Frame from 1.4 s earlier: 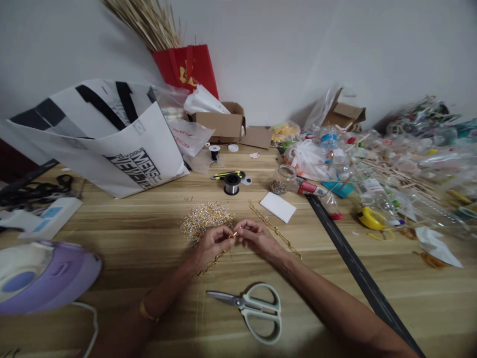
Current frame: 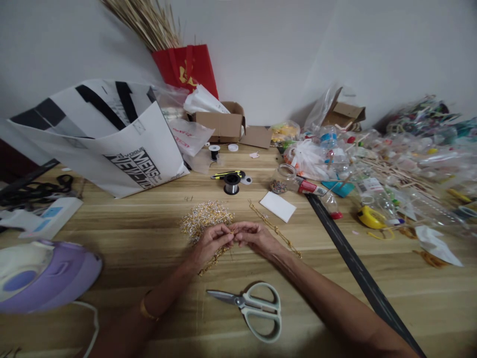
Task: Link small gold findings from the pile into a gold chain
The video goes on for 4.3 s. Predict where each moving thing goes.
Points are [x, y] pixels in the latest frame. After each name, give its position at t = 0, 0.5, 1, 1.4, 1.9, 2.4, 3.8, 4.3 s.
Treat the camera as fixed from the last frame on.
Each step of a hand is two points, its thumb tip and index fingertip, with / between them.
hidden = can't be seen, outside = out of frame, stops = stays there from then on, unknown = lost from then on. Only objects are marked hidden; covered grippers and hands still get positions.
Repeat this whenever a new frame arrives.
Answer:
gold chain: [221, 252] [221, 252] [220, 253] [222, 250] [224, 248] [220, 241] [216, 238] [214, 239]
left hand: [237, 236]/[232, 240] [238, 237]/[233, 241] [238, 238]/[234, 242] [236, 235]/[239, 246] [235, 248]/[236, 245] [225, 242]/[226, 242] [217, 236]/[221, 238] [217, 239]/[217, 240]
right hand: [236, 238]/[230, 229] [236, 234]/[231, 231] [235, 233]/[230, 234] [243, 222]/[240, 223] [254, 211]/[250, 212] [261, 204]/[257, 207] [261, 205]/[260, 204] [259, 206]/[257, 208]

